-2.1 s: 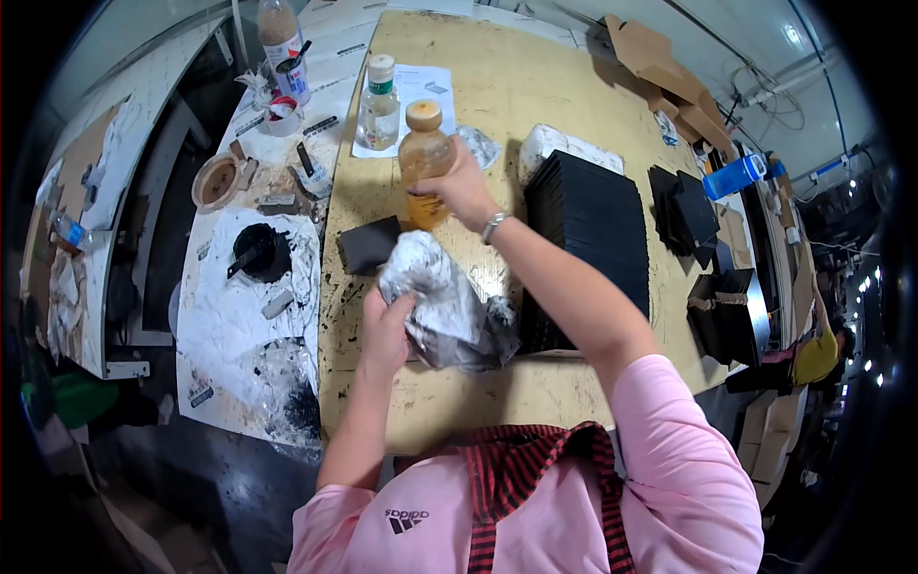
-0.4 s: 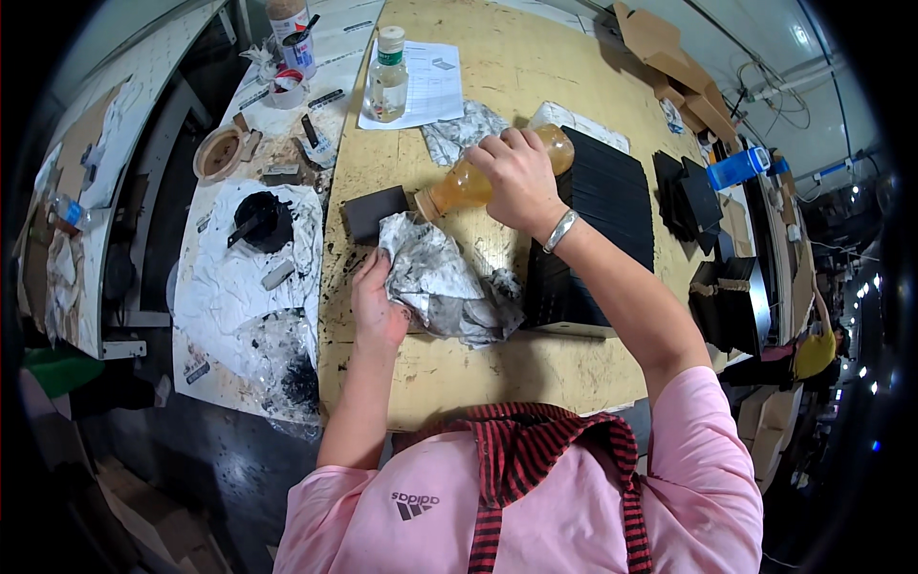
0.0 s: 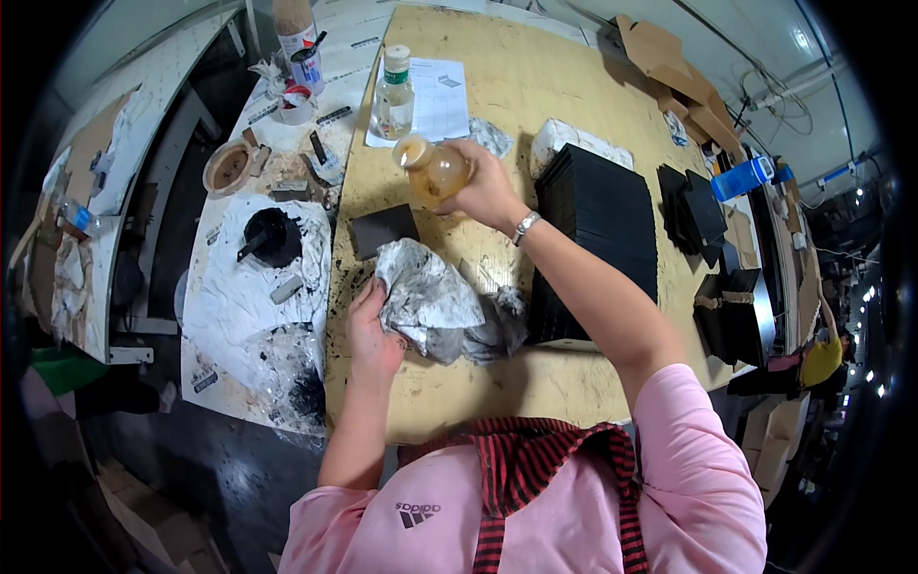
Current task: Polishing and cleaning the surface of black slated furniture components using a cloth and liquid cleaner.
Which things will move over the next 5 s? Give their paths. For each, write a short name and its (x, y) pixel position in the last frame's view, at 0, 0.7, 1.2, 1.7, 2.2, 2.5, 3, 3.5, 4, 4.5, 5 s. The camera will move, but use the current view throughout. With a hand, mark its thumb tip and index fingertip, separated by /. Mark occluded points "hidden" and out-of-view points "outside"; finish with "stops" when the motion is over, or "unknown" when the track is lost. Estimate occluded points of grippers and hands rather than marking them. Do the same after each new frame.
stained white cloth: (442, 303) (462, 311) (541, 277) (558, 308) (584, 313) (569, 322) (553, 308) (544, 292) (559, 291) (578, 251) (534, 276)
left hand: (379, 282)/(392, 262) (413, 294)/(423, 266) (548, 310)/(578, 298) (560, 338)/(591, 318) (603, 347)/(630, 331) (585, 343)/(608, 330) (560, 333)/(588, 325) (552, 306)/(577, 300) (566, 309)/(590, 310) (601, 273)/(624, 271) (541, 255)/(565, 255)
right hand: (441, 210)/(439, 155) (636, 304)/(674, 252) (598, 346)/(647, 299) (590, 343)/(636, 297) (591, 337)/(638, 293) (594, 338)/(639, 293) (594, 340)/(642, 293) (594, 343)/(641, 296) (596, 345)/(642, 297) (586, 342)/(638, 282) (582, 346)/(634, 283)

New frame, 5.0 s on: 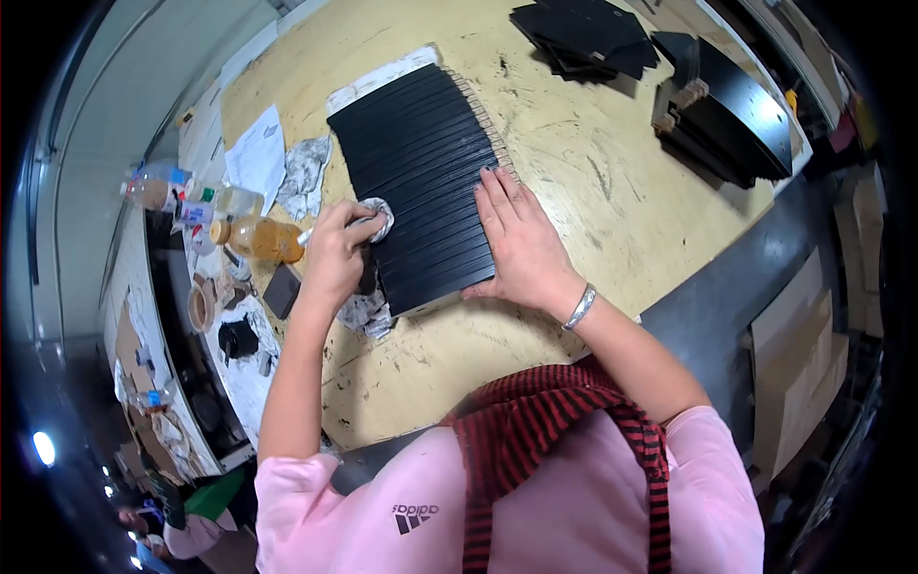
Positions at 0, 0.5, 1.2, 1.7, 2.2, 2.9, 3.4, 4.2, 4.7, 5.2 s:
stained white cloth: (359, 265) (356, 258) (356, 257) (367, 258) (364, 271) (357, 270) (369, 268) (353, 290) (353, 284) (360, 282)
left hand: (356, 241)/(382, 220) (366, 206)/(386, 186) (359, 201)/(388, 181) (381, 247)/(412, 232) (363, 242)/(387, 222) (360, 249)/(381, 230) (368, 242)/(391, 222) (344, 299)/(358, 276) (374, 310)/(392, 294) (380, 293)/(405, 279)

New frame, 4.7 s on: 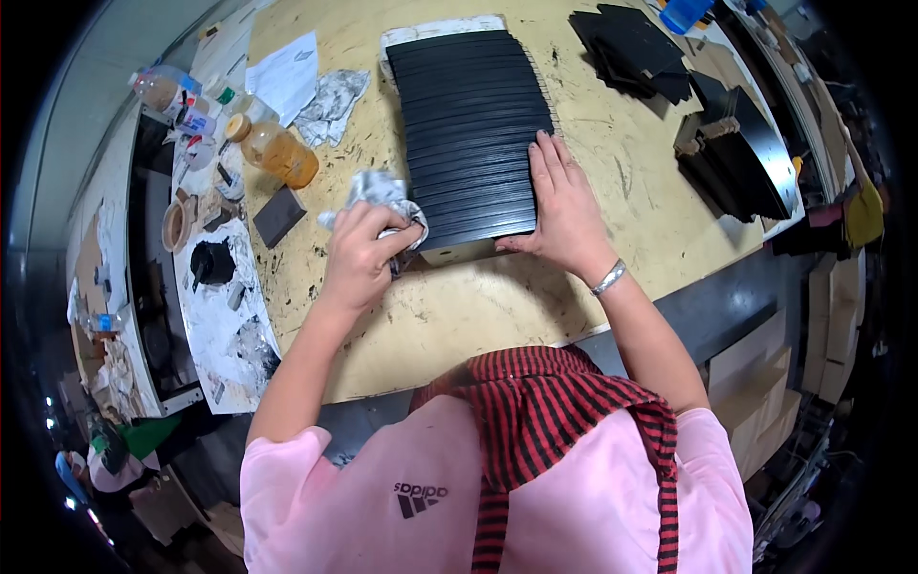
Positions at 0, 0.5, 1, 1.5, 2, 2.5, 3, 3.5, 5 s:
stained white cloth: (376, 212) (384, 211) (373, 226) (373, 214) (384, 194) (377, 221) (398, 229) (384, 225) (354, 148)
left hand: (390, 244)/(417, 231) (402, 228)/(433, 218) (346, 240)/(370, 220) (347, 171)/(370, 157) (394, 158)/(422, 148) (394, 176)/(407, 163) (409, 138)/(416, 123) (393, 148)/(394, 132) (310, 176)/(303, 155)
right hand: (502, 242)/(539, 145) (501, 239)/(535, 140) (506, 241)/(540, 144) (505, 248)/(540, 145) (501, 252)/(537, 149) (507, 260)/(539, 153) (530, 258)/(551, 150) (525, 262)/(553, 151) (493, 234)/(531, 143)

